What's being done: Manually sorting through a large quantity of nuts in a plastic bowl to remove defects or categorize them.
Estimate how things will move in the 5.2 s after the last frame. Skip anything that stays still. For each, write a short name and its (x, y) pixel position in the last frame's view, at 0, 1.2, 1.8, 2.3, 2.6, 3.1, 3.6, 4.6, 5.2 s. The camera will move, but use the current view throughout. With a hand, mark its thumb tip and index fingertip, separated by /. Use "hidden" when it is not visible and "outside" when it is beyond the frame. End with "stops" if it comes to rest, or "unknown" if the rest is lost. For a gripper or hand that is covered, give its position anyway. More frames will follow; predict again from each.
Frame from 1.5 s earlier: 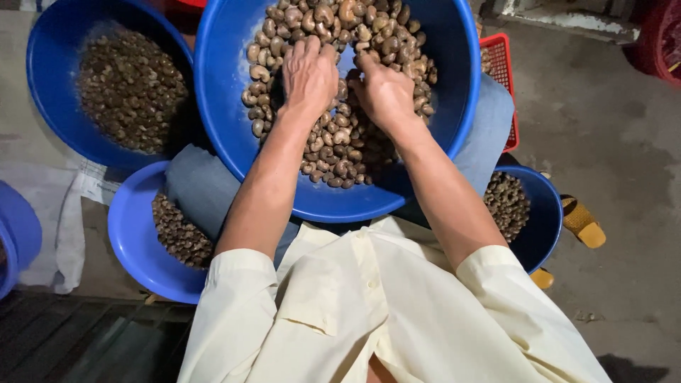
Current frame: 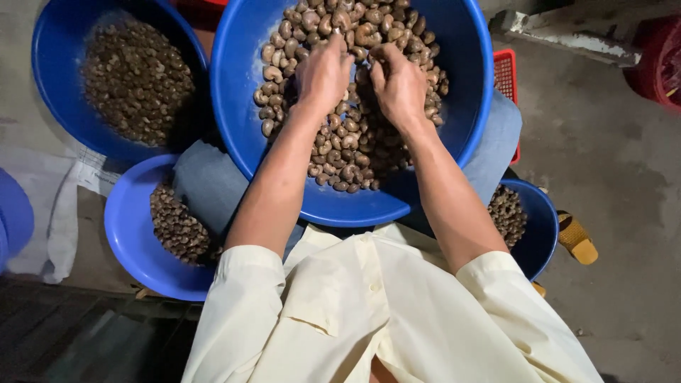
handful of brown cashew nuts: hidden hidden hidden hidden hidden hidden (446, 50) hidden (420, 54)
left hand: (345, 54)/(341, 48) (284, 57)/(283, 47) (309, 94)/(310, 80) (321, 76)/(325, 60) (326, 103)/(332, 82) (349, 70)/(352, 70) (359, 62)/(353, 70) (339, 66)/(340, 51) (344, 39)/(342, 41)
right hand: (377, 64)/(376, 50) (346, 127)/(334, 99) (398, 64)/(400, 27) (350, 116)/(324, 90) (401, 66)/(397, 56) (387, 69)/(398, 61) (476, 15)/(455, 20) (374, 74)/(390, 55) (445, 17)/(422, 25)

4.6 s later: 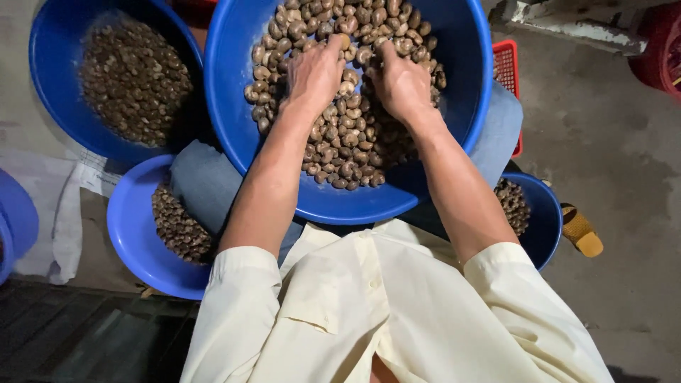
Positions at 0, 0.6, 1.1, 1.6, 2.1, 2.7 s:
handful of brown cashew nuts: hidden (419, 47) (410, 63) (390, 70) (372, 77) (361, 90)
handful of brown cashew nuts: hidden (326, 61) (316, 58) (307, 54) (303, 71) (301, 73)
left hand: (339, 61)/(340, 46) (343, 33)/(341, 36) (345, 53)/(345, 51) (300, 29)/(305, 18) (295, 54)/(301, 40) (312, 66)/(319, 54)
right hand: (374, 69)/(390, 50) (444, 9)/(421, 18) (391, 54)/(394, 64) (382, 84)/(389, 72) (360, 84)/(367, 85) (377, 53)/(351, 65)

